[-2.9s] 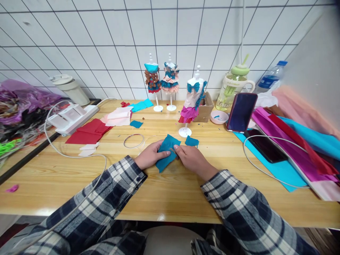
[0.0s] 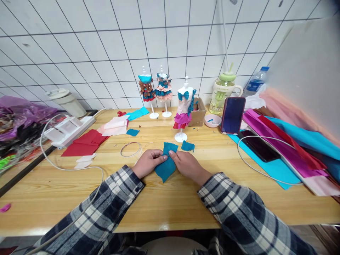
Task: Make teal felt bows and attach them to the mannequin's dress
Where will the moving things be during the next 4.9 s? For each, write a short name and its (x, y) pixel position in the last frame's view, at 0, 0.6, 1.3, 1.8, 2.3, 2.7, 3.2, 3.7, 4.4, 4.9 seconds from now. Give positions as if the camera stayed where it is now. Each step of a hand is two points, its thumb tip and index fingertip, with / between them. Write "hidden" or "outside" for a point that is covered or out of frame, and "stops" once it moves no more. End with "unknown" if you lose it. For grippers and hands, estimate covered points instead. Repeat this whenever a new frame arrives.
large teal fabric piece: (166, 164) (166, 164) (166, 165) (167, 162) (167, 163) (167, 164) (166, 164) (167, 153) (162, 146) (163, 147)
small black thread snips: hidden hidden hidden hidden hidden hidden (174, 151) (180, 147) (172, 153) (171, 153)
left hand: (169, 157)/(165, 162) (169, 156)/(168, 159) (168, 156)/(168, 158) (168, 155)/(169, 158) (168, 155)/(170, 158) (169, 156)/(169, 160) (168, 155)/(170, 154) (170, 159)/(170, 159) (165, 151)/(163, 155) (166, 152)/(164, 155)
right hand: (170, 152)/(173, 163) (170, 152)/(175, 161) (171, 153)/(176, 157) (172, 151)/(178, 157) (171, 151)/(178, 157) (170, 152)/(176, 157) (174, 146)/(175, 155) (171, 150)/(173, 151) (174, 148)/(172, 162) (172, 150)/(174, 164)

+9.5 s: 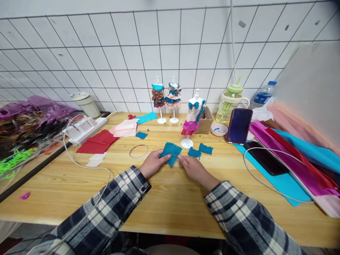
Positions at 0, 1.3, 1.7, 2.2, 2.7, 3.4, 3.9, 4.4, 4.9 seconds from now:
large teal fabric piece: (171, 152) (172, 154) (173, 155) (174, 156) (175, 159) (174, 163) (174, 162) (174, 162) (176, 166)
right hand: (178, 156)/(182, 167) (177, 156)/(179, 167) (177, 156)/(178, 167) (177, 156)/(176, 165) (176, 157)/(175, 164) (177, 156)/(175, 165) (179, 154)/(182, 170) (178, 155)/(181, 169) (177, 156)/(178, 168)

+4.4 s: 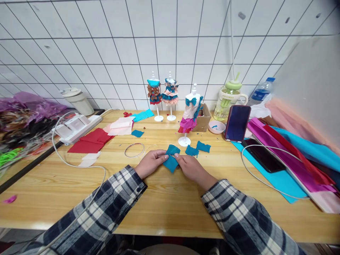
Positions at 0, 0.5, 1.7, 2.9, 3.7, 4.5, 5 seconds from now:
large teal fabric piece: (171, 161) (173, 165) (175, 154) (166, 153) stops
small black thread snips: (174, 157) hidden (184, 155) (183, 151) (178, 155) (175, 159) (177, 156)
thin tape roll: (135, 150) (135, 150) (133, 149) (156, 138) (159, 146) (156, 145) (156, 148)
white tape backing strip: hidden hidden (134, 159) (152, 174) (182, 207) stops
left hand: (171, 157)/(174, 155) (172, 160)/(174, 157) (136, 149)/(132, 149) (158, 150)/(162, 142) (166, 151)/(164, 148) (169, 159)/(154, 135) (170, 161)/(154, 137)
right hand: (175, 154)/(178, 168) (174, 155)/(175, 167) (184, 158)/(186, 157) (178, 151)/(172, 150) (171, 156)/(168, 160) (167, 161)/(167, 165) (169, 160)/(169, 156)

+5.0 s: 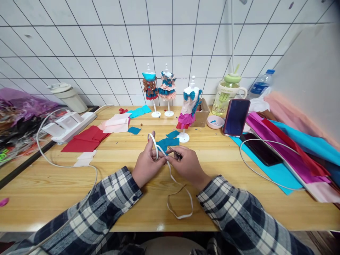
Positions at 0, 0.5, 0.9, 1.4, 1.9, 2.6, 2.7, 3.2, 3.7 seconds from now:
small black thread snips: (175, 152) (174, 156) (174, 157) (183, 146) (178, 148) (170, 151) stops
thin tape roll: (154, 145) (155, 148) (157, 147) (168, 154) (159, 144) (162, 146) stops
white tape backing strip: (183, 203) (182, 205) (180, 205) (147, 211) (150, 210) (153, 212) (153, 212) (157, 211) (158, 209)
left hand: (169, 157)/(151, 134) (168, 161)/(156, 134) (170, 163)/(159, 135) (166, 158)/(173, 156) (157, 147)/(159, 150) (160, 150)/(161, 154) (160, 150)/(161, 154) (160, 153)/(163, 155) (162, 154)/(164, 155)
right hand: (167, 157)/(167, 153) (169, 157)/(167, 159) (169, 159)/(167, 159) (180, 148)/(177, 148) (178, 144)/(177, 155) (173, 151)/(171, 163) (173, 151)/(171, 163) (172, 151)/(170, 165) (171, 151)/(172, 162)

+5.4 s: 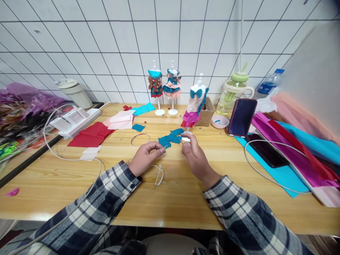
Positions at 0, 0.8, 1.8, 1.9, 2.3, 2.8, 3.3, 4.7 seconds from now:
large teal fabric piece: (165, 144) (165, 144) (165, 144) (168, 148) (177, 161) (181, 157) (177, 156) (179, 158)
small black thread snips: hidden (169, 150) (196, 152) (199, 151) (195, 154) (195, 154) (208, 153) (208, 153)
left hand: (165, 149)/(164, 153) (166, 153)/(165, 155) (162, 149)/(166, 147) (165, 153)/(168, 153) (170, 156)/(173, 154) (176, 163)/(178, 161) (174, 161)/(175, 160) (175, 163)/(176, 164)
right hand: (184, 144)/(181, 135) (172, 152)/(165, 148) (199, 150)/(196, 136) (200, 150)/(198, 138) (198, 156)/(193, 139) (191, 151)/(189, 145) (181, 164)/(178, 162) (181, 161)/(179, 162)

